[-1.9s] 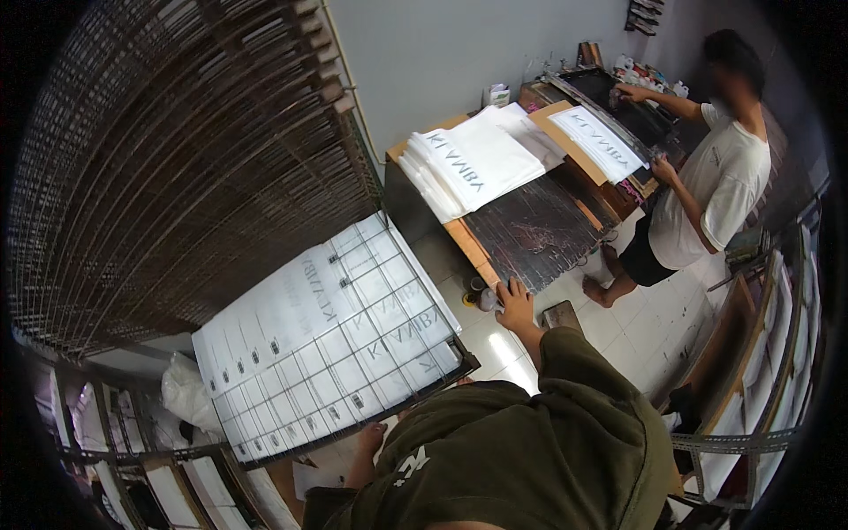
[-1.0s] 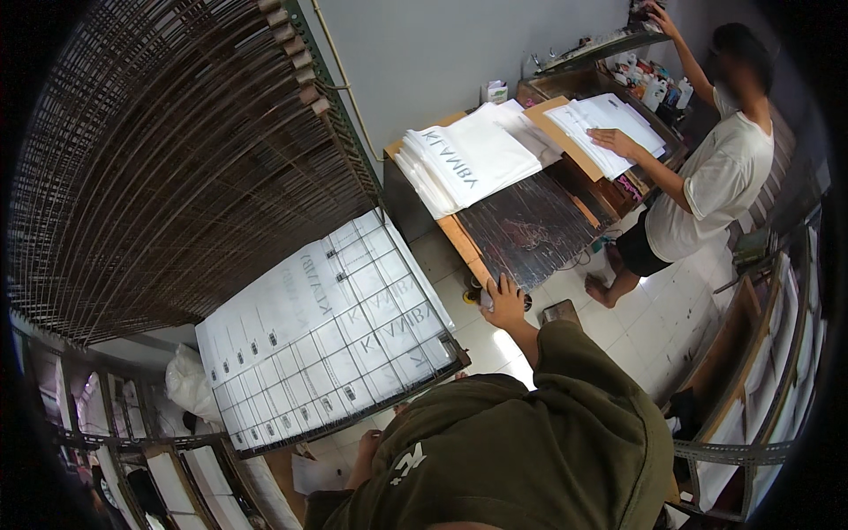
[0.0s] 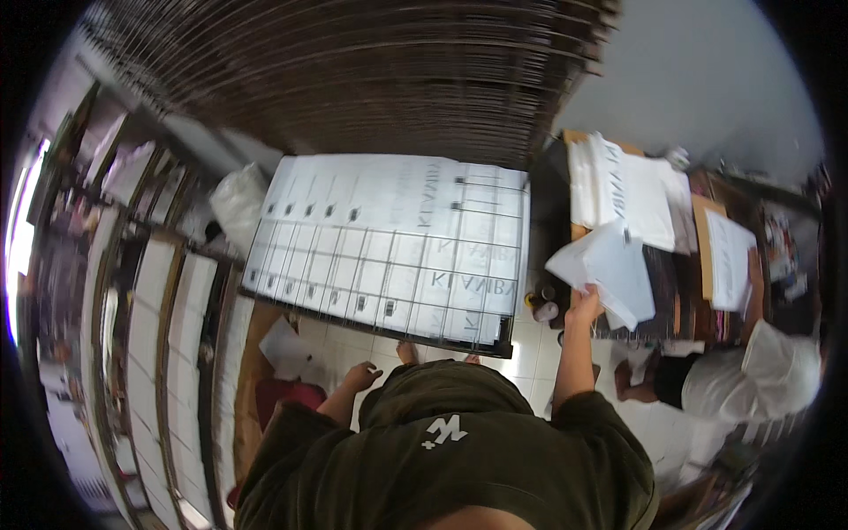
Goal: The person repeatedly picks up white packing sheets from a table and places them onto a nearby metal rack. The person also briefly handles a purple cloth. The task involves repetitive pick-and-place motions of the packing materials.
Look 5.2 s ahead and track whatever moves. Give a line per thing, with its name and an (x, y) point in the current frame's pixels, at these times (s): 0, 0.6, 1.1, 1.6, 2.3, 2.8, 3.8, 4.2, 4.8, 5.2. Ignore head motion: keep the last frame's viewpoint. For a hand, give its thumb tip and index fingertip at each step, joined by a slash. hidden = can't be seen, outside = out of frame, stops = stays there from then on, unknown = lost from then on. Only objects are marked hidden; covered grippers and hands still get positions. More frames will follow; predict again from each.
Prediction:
white printed packing sheet: (607, 270) (467, 270) (374, 209) (420, 201) (422, 199) stops
left hand: (381, 372)/(373, 369) (382, 380)/(373, 378) (358, 389)/(350, 390) (329, 415)/(325, 421) (333, 407)/(328, 411) (345, 393)/(337, 397) (388, 357)/(380, 353) stops
right hand: (587, 283)/(596, 278) (478, 251)/(459, 231) (474, 199)/(457, 171) (485, 219)/(487, 201) (483, 218)/(486, 199) (481, 262)/(487, 246) (545, 339)/(581, 308) (546, 341)/(583, 307) (543, 340)/(581, 307) (607, 299)/(621, 300)

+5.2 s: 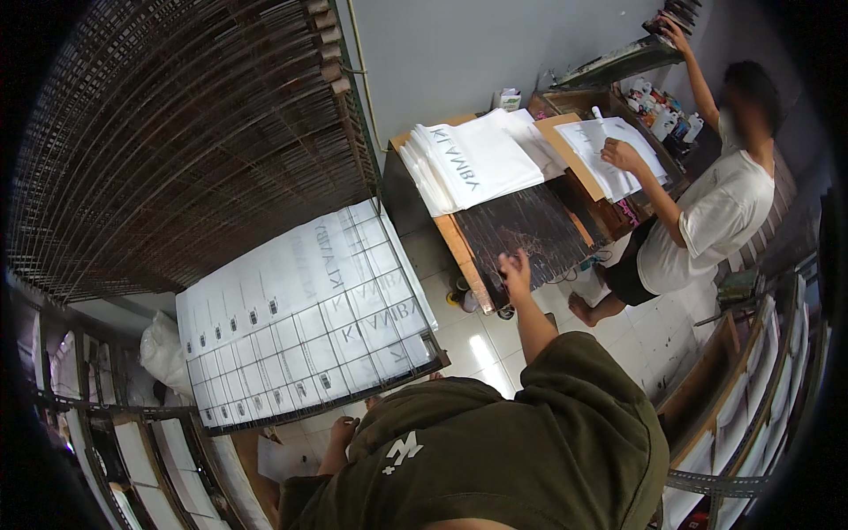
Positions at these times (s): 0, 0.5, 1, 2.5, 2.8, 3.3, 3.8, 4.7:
white printed packing sheet: (612, 154) (612, 154) (523, 244) (222, 320) (224, 296) (328, 259) stops
left hand: (358, 421)/(351, 420) (340, 414)/(331, 414) (353, 409)/(349, 408) (341, 431)/(337, 432) (344, 433)/(341, 436) (372, 481)/(369, 488) (365, 480)/(363, 487) (280, 406)/(284, 389)
right hand: (501, 259)/(518, 250) (528, 242)/(529, 240) (529, 269)/(518, 256) (298, 319)/(275, 319) (286, 282)/(258, 274) (388, 252)/(380, 232) (383, 250)/(376, 231) (417, 301)/(411, 286)

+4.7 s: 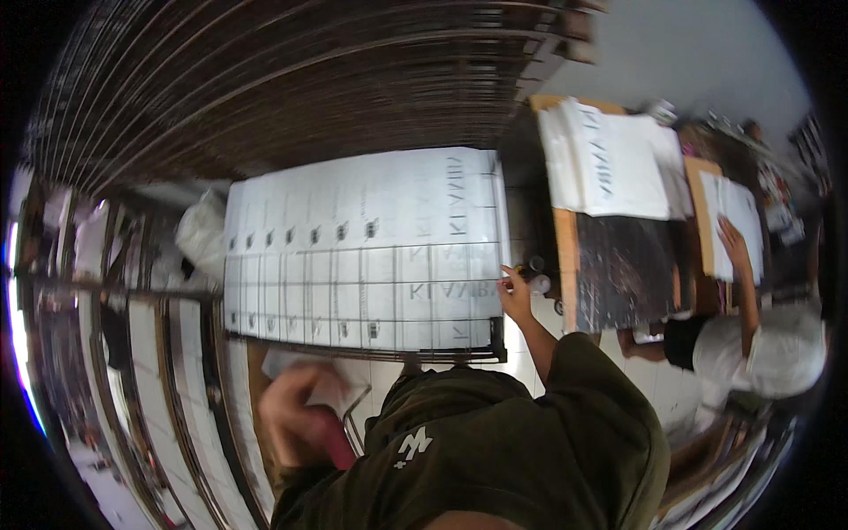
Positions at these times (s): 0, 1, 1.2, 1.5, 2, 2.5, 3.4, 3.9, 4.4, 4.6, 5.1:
white printed packing sheet: (733, 228) (633, 317) (615, 320) (626, 340) (639, 333) (517, 353) (161, 348) (207, 301) (243, 301) stops
left hand: (340, 400)/(348, 378) (353, 410)/(370, 362) (402, 342)/(398, 322) (487, 353)/(508, 331) (533, 333)/(567, 313) (438, 379)/(451, 343) (332, 433)/(334, 433) (335, 460)/(337, 463) stops
right hand: (501, 284)/(502, 266) (601, 289)/(594, 275) (589, 288)/(577, 273) (609, 314)/(588, 294) (605, 335)/(588, 316) (566, 254)/(581, 221) (185, 304)/(168, 305) (268, 295)/(261, 270) (305, 299)/(299, 275) (306, 300)/(301, 276) (310, 302)/(306, 279)

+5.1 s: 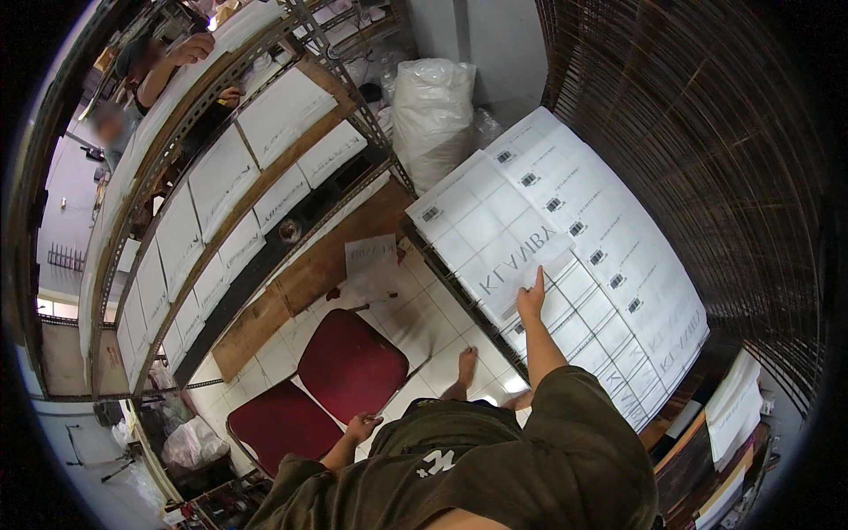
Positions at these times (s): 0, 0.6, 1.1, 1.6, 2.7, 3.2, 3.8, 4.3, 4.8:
white printed packing sheet: (485, 233) (485, 234) (457, 192) stops
white printed packing sheet: hidden hidden (716, 507) (716, 507) (681, 481) (612, 429) (527, 269) (521, 268) (518, 264)
left hand: (381, 419)/(373, 416) (377, 415)/(371, 413) (412, 387)/(405, 375) (468, 401)/(458, 383) (461, 403)/(462, 381) (432, 365)/(423, 348) (403, 393)/(393, 386) (384, 402)/(373, 396) (395, 399)/(383, 391)
right hand: (523, 290)/(540, 268) (524, 291)/(544, 271) (629, 385)/(642, 380) (654, 460)/(656, 453) (709, 455)/(727, 447) (639, 346)/(637, 304) (609, 301)/(625, 262) (550, 321)/(567, 297) (548, 320)/(565, 296)

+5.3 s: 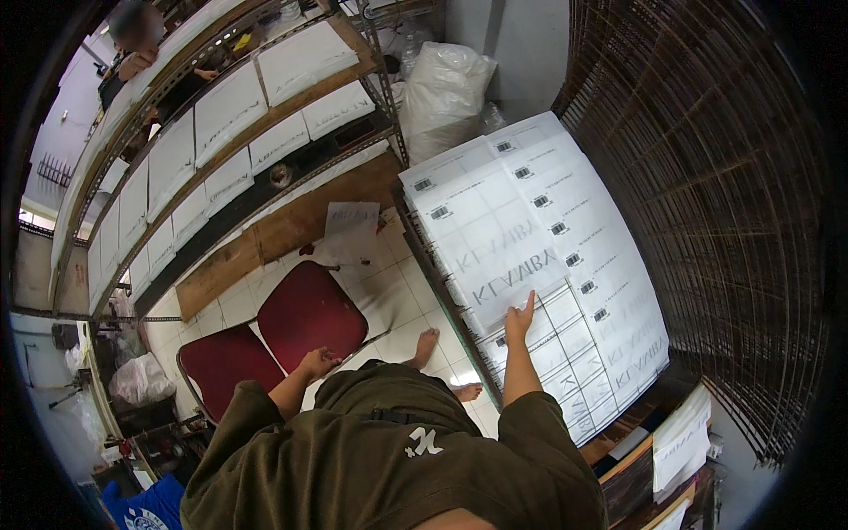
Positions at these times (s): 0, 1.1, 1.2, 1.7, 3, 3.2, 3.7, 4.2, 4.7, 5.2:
left hand: (341, 361)/(331, 352) (428, 327)/(428, 306) (463, 323)/(468, 294) (471, 323)/(475, 282) (454, 344)/(478, 323) (446, 358)/(472, 346) (456, 352)/(458, 336) (435, 365)/(433, 349) (478, 387)/(480, 371) (510, 407)/(513, 392)
right hand: (511, 311)/(532, 292) (549, 420)/(560, 412) (540, 450)/(550, 444) (527, 465)/(539, 460) (501, 484)/(511, 469) (526, 490)/(535, 475) (582, 472)/(600, 475) (557, 471)/(590, 478) stops

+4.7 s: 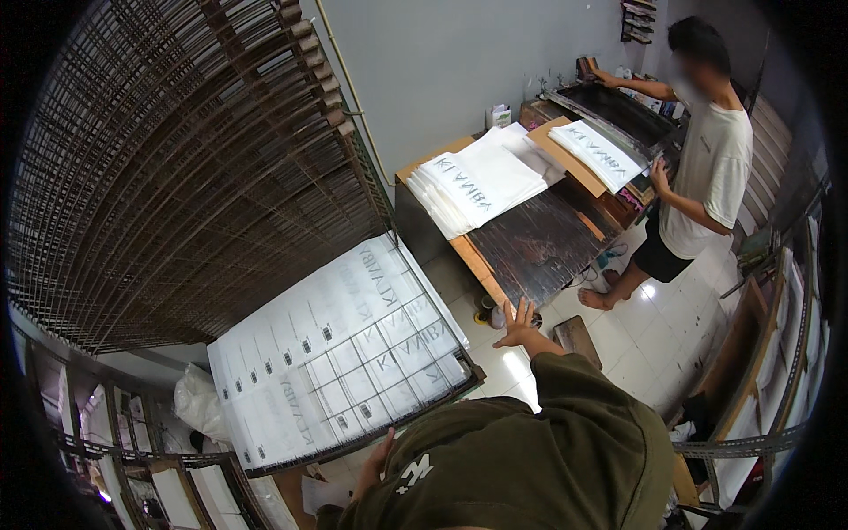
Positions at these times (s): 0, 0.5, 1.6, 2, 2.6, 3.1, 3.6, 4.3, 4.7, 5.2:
white printed packing sheet: hidden hidden (593, 161) (593, 161) (459, 286) (307, 387) (207, 495) (205, 473) (221, 463) (217, 463)
left hand: (398, 439)/(390, 433) (411, 414)/(400, 410) (392, 463)/(387, 462) (387, 467)/(380, 465) (395, 471)/(386, 471) (388, 481)/(383, 481) (379, 516)/(378, 518) outside outside outside
right hand: (494, 349)/(509, 301) (496, 349)/(512, 301) (493, 346)/(510, 300) (529, 249)/(547, 252) (525, 268)/(531, 268) (407, 252)/(389, 229) (240, 428)/(216, 421) (344, 396)/(328, 374) (358, 397)/(347, 374) (353, 397)/(335, 375)

